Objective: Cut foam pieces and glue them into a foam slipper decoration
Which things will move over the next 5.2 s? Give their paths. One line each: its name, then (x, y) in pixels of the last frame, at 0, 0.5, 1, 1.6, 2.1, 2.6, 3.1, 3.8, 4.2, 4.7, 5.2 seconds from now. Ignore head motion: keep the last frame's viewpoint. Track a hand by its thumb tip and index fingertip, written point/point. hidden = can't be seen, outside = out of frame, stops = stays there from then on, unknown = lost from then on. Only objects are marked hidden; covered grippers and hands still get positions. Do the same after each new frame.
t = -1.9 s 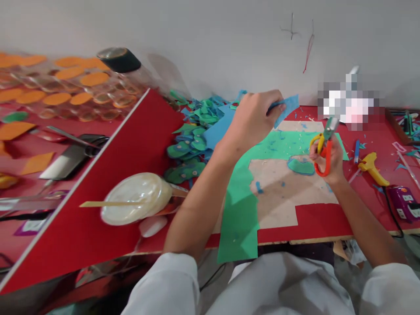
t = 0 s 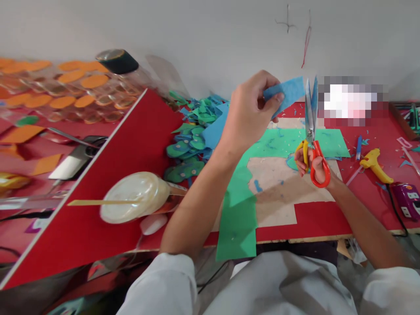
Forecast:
scissors with yellow and orange handles: (311, 136) (301, 144) (302, 143) (305, 142) (303, 142) (303, 141) (303, 142) (323, 134) (317, 135) stops
blue foam strip: (285, 92) (277, 78) (298, 99) (299, 101) (297, 100) (293, 100) (288, 102) (263, 132) (263, 132) (263, 132) hidden
left hand: (284, 97)/(278, 100) (290, 81)/(268, 84) (299, 100)/(285, 112) (298, 103)/(289, 117) (294, 102)/(286, 115) (294, 103)/(286, 116) (291, 101)/(284, 114) (292, 141)/(290, 136) (293, 146)/(292, 140) (292, 147)/(291, 141) (289, 116)/(290, 116)
right hand: (322, 158)/(295, 161) (306, 171)/(288, 165) (304, 169)/(290, 165) (308, 168)/(294, 167) (304, 166)/(298, 170) (300, 164)/(297, 171) (302, 164)/(299, 171) (327, 151)/(308, 164) (322, 152)/(306, 164) (318, 152)/(304, 163) (321, 154)/(301, 165)

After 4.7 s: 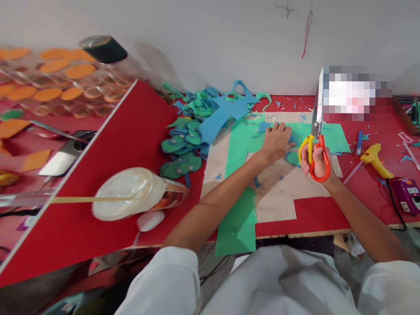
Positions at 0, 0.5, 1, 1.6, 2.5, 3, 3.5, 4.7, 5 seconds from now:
scissors with yellow and orange handles: (316, 129) (316, 130) (310, 134) (306, 136) stops
small blue foam piece: hidden (287, 103) (286, 85) (299, 94) (296, 92) (294, 90) (297, 94) (297, 97) (297, 97)
left hand: (291, 142)/(290, 137) (289, 110)/(290, 110) (293, 91)/(282, 104) (303, 97)/(292, 119) (302, 97)/(292, 119) (304, 92)/(284, 112) (299, 97)/(283, 112) (298, 107)/(290, 114) (297, 108)/(290, 115)
right hand: (319, 147)/(304, 159) (321, 148)/(301, 160) (315, 154)/(291, 154) (306, 160)/(290, 159) (302, 157)/(298, 165) (307, 156)/(296, 162) (304, 160)/(290, 160) stops

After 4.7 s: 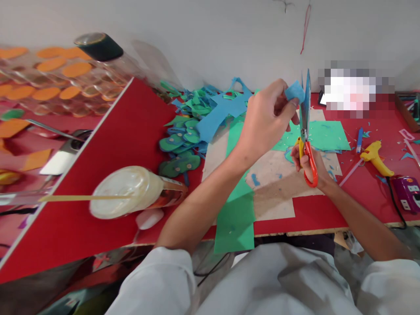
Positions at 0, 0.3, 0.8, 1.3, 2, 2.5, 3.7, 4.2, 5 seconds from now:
small blue foam piece: (295, 93) (294, 93) (292, 89) (291, 87) (289, 85) (286, 83) (284, 85) (287, 89) (284, 86)
left hand: (296, 103)/(287, 111) (295, 104)/(287, 112) (303, 97)/(285, 112) (292, 95)/(282, 109) (288, 89)/(279, 100) (283, 87)/(277, 99) (284, 87)/(276, 92) (299, 87)/(282, 99) (294, 84)/(280, 96)
right hand: (303, 157)/(290, 157) (303, 157)/(292, 157) (302, 158)/(294, 160) (301, 159)/(295, 162) (299, 159)/(297, 164) (295, 156)/(297, 164) (295, 157)/(290, 158) (299, 157)/(290, 158) (299, 157)/(297, 163)

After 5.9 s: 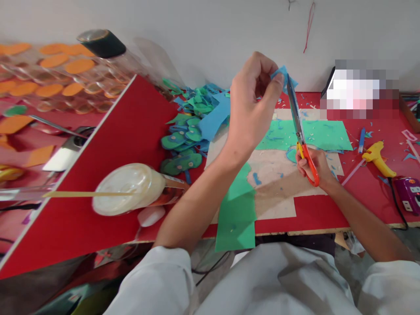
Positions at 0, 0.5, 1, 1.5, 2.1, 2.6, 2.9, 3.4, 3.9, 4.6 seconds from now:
small blue foam piece: (280, 76) (286, 80) (295, 91) (292, 88) (289, 86) (281, 78) (291, 82) (302, 94) (302, 95) (299, 92)
left hand: (293, 66)/(277, 86) (300, 69)/(279, 94) (301, 93)/(288, 106) (302, 86)/(286, 100) (299, 78)/(282, 96) (291, 67)/(274, 89) (299, 85)/(286, 94) (306, 95)/(294, 112) (304, 96)/(294, 116) (299, 93)/(292, 108)
right hand: (293, 157)/(297, 164) (300, 160)/(290, 158) (304, 158)/(294, 158) (303, 160)/(297, 161) (301, 160)/(299, 163) (298, 159)/(296, 164) (304, 156)/(290, 155) (303, 156)/(291, 155) (306, 157)/(293, 157) (303, 159)/(296, 160)

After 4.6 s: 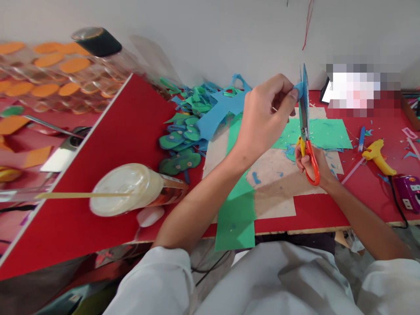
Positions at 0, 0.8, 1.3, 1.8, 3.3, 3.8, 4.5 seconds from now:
scissors with yellow and orange handles: (305, 132) (301, 133) (303, 133) (301, 134) (304, 133) (301, 135) (332, 121)
small blue foam piece: (299, 90) (291, 86) (291, 83) (289, 82) (296, 90) (293, 88) (309, 122)
left hand: (298, 91)/(291, 106) (292, 82)/(286, 98) (307, 84)/(286, 98) (292, 77)/(281, 94) (296, 88)/(290, 102) (288, 86)/(288, 97) (302, 123)/(306, 125)
right hand: (303, 157)/(295, 159) (301, 159)/(297, 161) (302, 159)/(297, 162) (299, 159)/(298, 162) (305, 159)/(296, 160) (301, 158)/(298, 162) (305, 140)/(311, 146)

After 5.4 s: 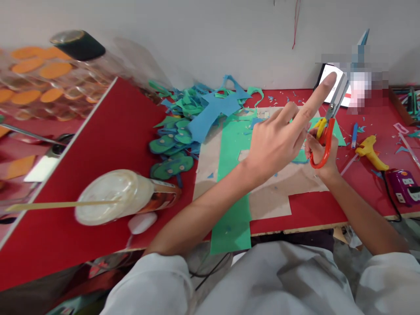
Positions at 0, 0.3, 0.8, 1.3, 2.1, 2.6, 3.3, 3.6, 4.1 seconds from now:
scissors with yellow and orange handles: (331, 111) (327, 112) (324, 114) (322, 115) (317, 118) (298, 129) stops
small blue foam piece: hidden hidden hidden hidden (295, 111) (283, 89) stops
left hand: (306, 124)/(322, 93) (303, 124)/(323, 92) (305, 124)/(315, 92) (300, 116)/(300, 109) (292, 115)/(291, 121) (283, 83)/(281, 107) (285, 82)/(281, 105) (290, 85)/(279, 104) (283, 83)/(278, 102)
right hand: (303, 129)/(309, 138) (299, 132)/(307, 141) (296, 135)/(306, 144) (296, 136)/(305, 143) (314, 138)/(299, 146) (297, 152)/(288, 153) (291, 152)/(290, 154) (289, 151)/(291, 154) (286, 152)/(292, 156)

